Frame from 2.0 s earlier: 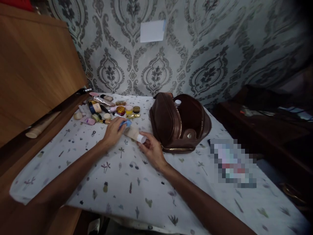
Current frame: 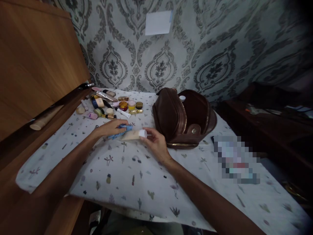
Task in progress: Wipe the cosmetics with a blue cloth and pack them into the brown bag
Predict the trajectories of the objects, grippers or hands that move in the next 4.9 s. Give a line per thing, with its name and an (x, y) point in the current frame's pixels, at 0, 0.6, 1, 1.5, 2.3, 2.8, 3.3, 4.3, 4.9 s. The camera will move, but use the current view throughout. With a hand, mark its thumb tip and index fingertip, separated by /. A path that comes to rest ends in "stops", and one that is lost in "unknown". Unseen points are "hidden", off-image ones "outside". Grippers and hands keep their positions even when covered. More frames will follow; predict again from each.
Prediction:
blue cloth: (122, 130) (132, 130) (128, 129) (130, 138) (129, 136) (128, 136) (128, 133) (132, 139) (134, 135)
beige tube with white cap: (134, 134) (141, 129) (142, 136) (141, 147) (140, 147) (136, 140) (138, 146) (139, 154) (140, 152)
left hand: (128, 128)/(128, 129) (135, 132)/(134, 131) (136, 121)/(133, 124) (137, 126)/(133, 133) (134, 120)/(128, 133) (133, 120)/(127, 131) (132, 121)/(124, 131) (137, 127)/(131, 136) (138, 126)/(134, 133)
right hand: (140, 137)/(142, 130) (144, 133)/(145, 129) (143, 134)/(138, 133) (139, 138)/(137, 144) (139, 137)/(135, 144) (134, 144)/(136, 140) (138, 138)/(134, 141) (139, 144)/(132, 142) (145, 140)/(140, 137)

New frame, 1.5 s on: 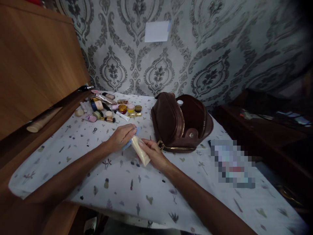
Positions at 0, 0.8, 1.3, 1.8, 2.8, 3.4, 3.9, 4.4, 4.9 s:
blue cloth: (129, 141) (128, 139) (127, 140) (127, 136) (132, 142) (133, 138) (139, 132) (136, 137) (136, 134)
beige tube with white cap: (140, 150) (139, 151) (135, 143) (137, 150) (138, 158) (139, 156) (140, 149) (141, 145) (139, 145)
left hand: (137, 129)/(133, 136) (133, 123)/(127, 136) (132, 123)/(126, 135) (132, 124)/(123, 134) (136, 131)/(130, 139) (138, 130)/(133, 136) (142, 133)/(141, 135) (141, 133)/(140, 137) (142, 137)/(139, 138)
right hand: (138, 142)/(136, 148) (138, 140)/(134, 148) (133, 148)/(135, 144) (137, 142)/(133, 144) (138, 148)/(131, 146) (144, 144)/(139, 140) (142, 141)/(144, 130) (144, 138)/(145, 129) (145, 137)/(146, 129)

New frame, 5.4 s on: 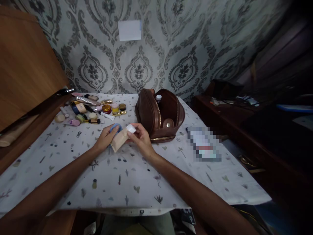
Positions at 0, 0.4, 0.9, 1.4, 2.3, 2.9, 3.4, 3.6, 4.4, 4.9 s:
blue cloth: (116, 129) (114, 132) (120, 109) (151, 90) (153, 94) (154, 94) (153, 96) (153, 95) (146, 96) (116, 113)
beige tube with white cap: (122, 137) (126, 131) (142, 113) (177, 89) (162, 96) hidden hidden hidden hidden (159, 96)
left hand: (120, 126)/(117, 133) (117, 123)/(120, 126) (127, 106)/(124, 105) (158, 85)/(154, 87) (159, 92)/(157, 90) (160, 93)/(158, 91) (160, 95)/(158, 93) (160, 94)/(157, 94) (151, 93)/(148, 93) (117, 115)/(118, 111)
right hand: (127, 132)/(130, 126) (129, 131)/(132, 122) (148, 116)/(151, 107) (195, 81)/(194, 77) (166, 96)/(165, 90) (159, 99)/(159, 95) (157, 102)/(159, 97) (158, 102)/(160, 95) (159, 98)/(160, 95) (139, 100)/(141, 106)

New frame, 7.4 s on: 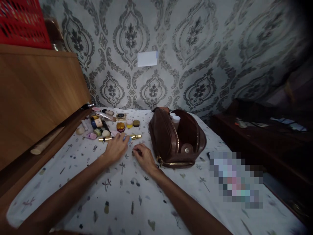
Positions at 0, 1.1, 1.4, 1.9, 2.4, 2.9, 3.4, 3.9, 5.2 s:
blue cloth: (128, 139) (117, 137) (125, 139) (120, 138) (122, 131) (121, 132) (133, 128) (123, 134) (133, 147)
pink tube with silver cap: hidden (130, 147) (132, 148) (130, 148) (129, 148) (126, 152) (128, 153) (126, 153) (135, 153)
amber round jar: (121, 127) (121, 127) (121, 127) (121, 127) hidden hidden hidden (129, 128) (131, 133)
shiny gold cosmetic tube: (135, 137) (135, 137) (135, 137) (135, 137) (135, 137) (135, 137) (133, 133) (131, 130) (128, 127)
left hand: (126, 144)/(129, 140) (114, 140)/(118, 137) (123, 142)/(126, 137) (121, 140)/(119, 139) (121, 127)/(123, 122) (123, 127)/(119, 128) (129, 128)/(132, 126) (122, 129)/(122, 128) (134, 153)/(132, 152)
right hand: (135, 151)/(133, 152) (138, 151)/(135, 146) (134, 153)/(133, 149) (135, 154)/(132, 147) (134, 156)/(131, 147) (132, 159)/(128, 151) (132, 158)/(128, 151) (132, 159)/(128, 151) (133, 155)/(133, 152)

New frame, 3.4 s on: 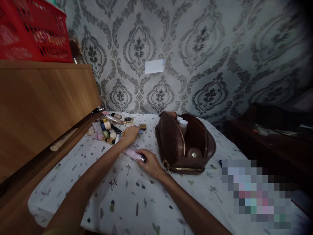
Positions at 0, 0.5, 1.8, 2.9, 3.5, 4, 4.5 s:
blue cloth: (140, 131) (130, 136) (139, 150) (137, 151) (137, 145) (127, 145) (139, 153)
pink tube with silver cap: (134, 155) (132, 154) (140, 155) (139, 154) (138, 151) (132, 151) hidden
shiny gold cosmetic tube: (139, 135) (137, 132) (135, 130) stops
left hand: (136, 130)/(139, 129) (129, 132)/(129, 131) (140, 155)/(138, 154) (139, 154)/(137, 149) (138, 147)/(136, 147) (131, 145)/(128, 149) (140, 156)/(141, 148)
right hand: (138, 160)/(135, 153) (138, 160)/(134, 153) (139, 157)/(139, 154) (139, 158)/(139, 152) (140, 151)/(142, 149) (141, 151)/(142, 147) (139, 152)/(141, 150)

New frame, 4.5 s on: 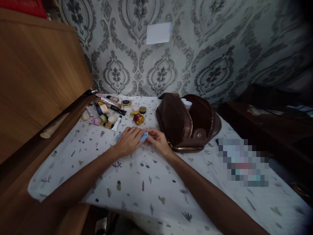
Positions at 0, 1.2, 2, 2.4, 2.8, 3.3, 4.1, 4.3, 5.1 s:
blue cloth: (142, 136) (129, 130) (133, 131) (136, 134) (128, 137) stops
pink tube with silver cap: hidden (137, 135) (141, 133) (144, 133) (144, 141) (140, 140) (137, 138) (137, 140) (139, 141)
left hand: (144, 139)/(144, 131) (135, 134)/(130, 130) (138, 136)/(135, 130) (141, 131)/(135, 138) (130, 123)/(135, 122) (134, 126)/(133, 132) (132, 123)/(129, 130) (133, 125)/(129, 132) (126, 119)/(132, 123)
right hand: (144, 136)/(145, 133) (145, 133)/(146, 136) (145, 133)/(147, 133) (144, 135)/(140, 130) (143, 137)/(139, 140) (139, 144)/(138, 137) (136, 149)/(136, 134) (138, 148)/(137, 139) (135, 145)/(136, 145)

